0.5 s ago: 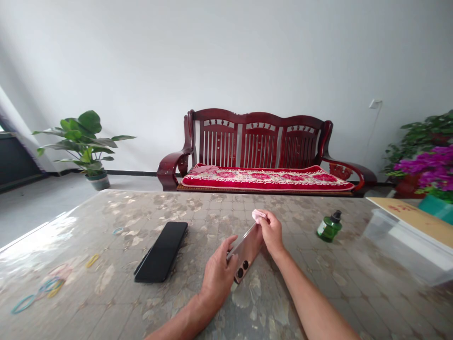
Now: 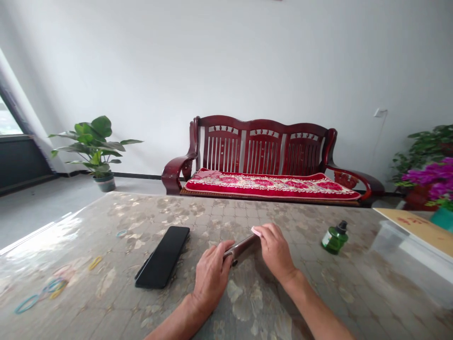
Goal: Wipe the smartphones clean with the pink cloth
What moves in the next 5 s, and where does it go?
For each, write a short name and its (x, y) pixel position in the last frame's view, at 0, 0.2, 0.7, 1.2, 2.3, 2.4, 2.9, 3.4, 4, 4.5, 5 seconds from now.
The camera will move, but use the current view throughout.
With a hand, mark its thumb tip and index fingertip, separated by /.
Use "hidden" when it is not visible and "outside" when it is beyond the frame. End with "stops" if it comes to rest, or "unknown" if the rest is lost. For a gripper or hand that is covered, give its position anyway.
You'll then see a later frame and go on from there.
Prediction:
silver-backed smartphone: (242, 250) (243, 250) (244, 253) (243, 253) (243, 252) (244, 251) (246, 250) (248, 248) (248, 249) (249, 248) (250, 245)
small pink cloth: (256, 230) (246, 241) (244, 245) (256, 236) (256, 237) (262, 233) (267, 231) (269, 231) (271, 238) (271, 239) (268, 231)
left hand: (228, 254)/(233, 245) (231, 255)/(236, 250) (232, 257)/(236, 252) (232, 257)/(235, 253) (232, 256)/(235, 252) (232, 256)/(235, 252) (232, 257)/(235, 253) (231, 256)/(235, 254) (231, 254)/(237, 248) (236, 254)/(238, 252) (246, 250)/(242, 250)
right hand: (261, 233)/(252, 230) (253, 244)/(243, 240) (251, 247)/(241, 243) (261, 240)/(252, 236) (261, 241)/(251, 235) (267, 237)/(257, 232) (272, 235)/(263, 229) (273, 234)/(267, 230) (270, 236)/(265, 236) (269, 236)/(263, 237) (270, 234)/(265, 229)

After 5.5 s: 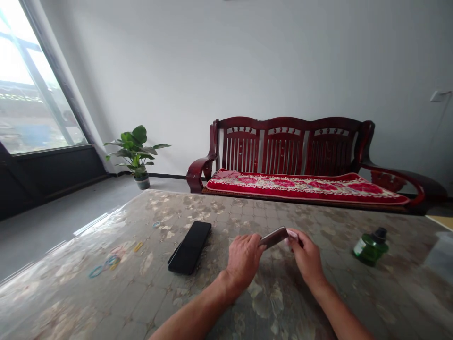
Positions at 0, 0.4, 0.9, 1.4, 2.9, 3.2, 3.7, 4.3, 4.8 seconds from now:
silver-backed smartphone: (269, 241) (270, 239) (269, 257) (273, 259) (262, 250) (259, 251) stops
small pink cloth: (292, 234) (294, 230) (290, 230) (286, 231) (276, 233) (261, 246) (262, 244) (259, 246) (262, 244)
left hand: (263, 245)/(259, 248) (262, 241)/(260, 244) (264, 250)/(263, 241) (271, 260)/(268, 246) (252, 257)/(253, 255) (253, 255)/(254, 254) stops
right hand: (289, 235)/(286, 230) (291, 233)/(289, 226) (289, 230)/(289, 224) (285, 232)/(283, 226) (283, 235)/(274, 230) (268, 247)/(259, 241) (268, 247)/(258, 240) (265, 249)/(256, 241) (269, 248)/(257, 237)

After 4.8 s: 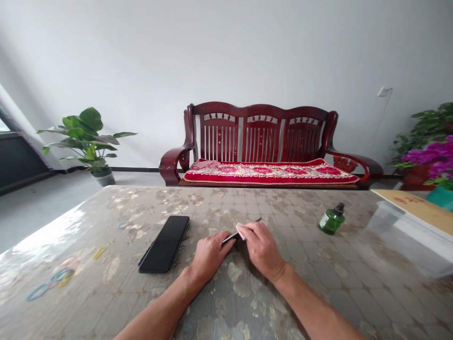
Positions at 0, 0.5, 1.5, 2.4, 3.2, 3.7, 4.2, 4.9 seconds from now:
silver-backed smartphone: (239, 236) (238, 237) (240, 234) (241, 245) (247, 253) (249, 256) stops
small pink cloth: (241, 231) (246, 228) (261, 216) (256, 222) (252, 223) (250, 227) (248, 229) (243, 229)
left hand: (231, 240)/(232, 242) (232, 242)/(232, 243) (230, 241)/(231, 243) (234, 248)/(235, 231) (239, 287)/(244, 248) (244, 289)/(244, 251) (246, 288)/(250, 259) (245, 287)/(251, 257)
right hand: (248, 234)/(236, 226) (255, 231)/(243, 223) (266, 220)/(259, 213) (259, 225)/(252, 218) (256, 227)/(249, 223) (254, 229)/(247, 229) (250, 231)/(247, 234) (248, 231)/(242, 234)

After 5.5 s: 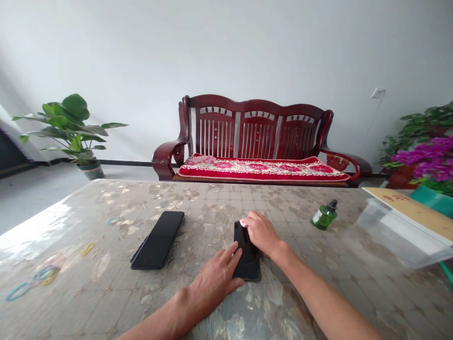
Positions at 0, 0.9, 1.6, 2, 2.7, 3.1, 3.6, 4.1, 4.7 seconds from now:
small pink cloth: (243, 223) (248, 233) (247, 224) (245, 229) (245, 222) (245, 228) (241, 235) (236, 238) (241, 236)
left hand: (239, 281)/(246, 254) (239, 284)/(245, 255) (241, 285)/(243, 254) (240, 284)/(243, 254) (241, 284)/(244, 254) (241, 284)/(245, 261) (242, 283)/(246, 272) stops
right hand: (249, 225)/(242, 229) (254, 232)/(247, 236) (253, 226)/(245, 229) (248, 231)/(245, 234) (250, 224)/(243, 227) (250, 228)/(242, 231) (246, 235)/(240, 239) (242, 236)/(236, 242) (248, 235)/(240, 240)

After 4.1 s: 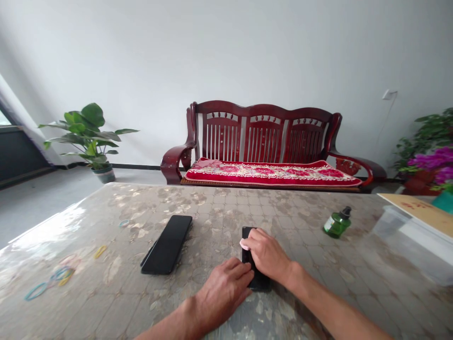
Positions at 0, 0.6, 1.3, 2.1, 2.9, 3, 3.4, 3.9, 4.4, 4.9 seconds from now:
small pink cloth: (244, 245) (249, 242) (254, 233) (255, 250) (248, 236) (247, 232) (246, 242) (252, 243) (256, 250) (262, 229)
left hand: (252, 290)/(255, 281) (250, 291)/(255, 281) (250, 290)/(254, 282) (251, 287)/(255, 279) (251, 283)/(253, 278) (252, 282)/(254, 279) (253, 281)/(254, 277) (252, 281)/(254, 278) (252, 279)/(253, 277) (241, 271)/(252, 271)
right hand: (250, 242)/(244, 248) (256, 242)/(248, 246) (260, 236)/(252, 239) (261, 250)/(253, 255) (254, 238)/(247, 242) (252, 235)/(246, 239) (253, 243)/(244, 247) (258, 243)/(253, 250) (262, 251)/(252, 254) (266, 234)/(259, 231)

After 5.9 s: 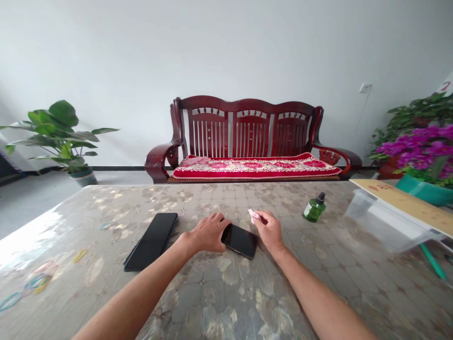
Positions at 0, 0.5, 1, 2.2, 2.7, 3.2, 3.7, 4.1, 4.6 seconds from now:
small pink cloth: (253, 214) (250, 221) (251, 224) (236, 225) (238, 227) (240, 229) (239, 231) (249, 227) (250, 229)
right hand: (255, 217)/(252, 214) (256, 224)/(248, 223) (253, 227)/(249, 226) (241, 226)/(236, 228) (243, 230)/(237, 230) (244, 231)/(239, 231) (244, 234)/(237, 233) (252, 230)/(246, 230) (255, 231)/(248, 231)

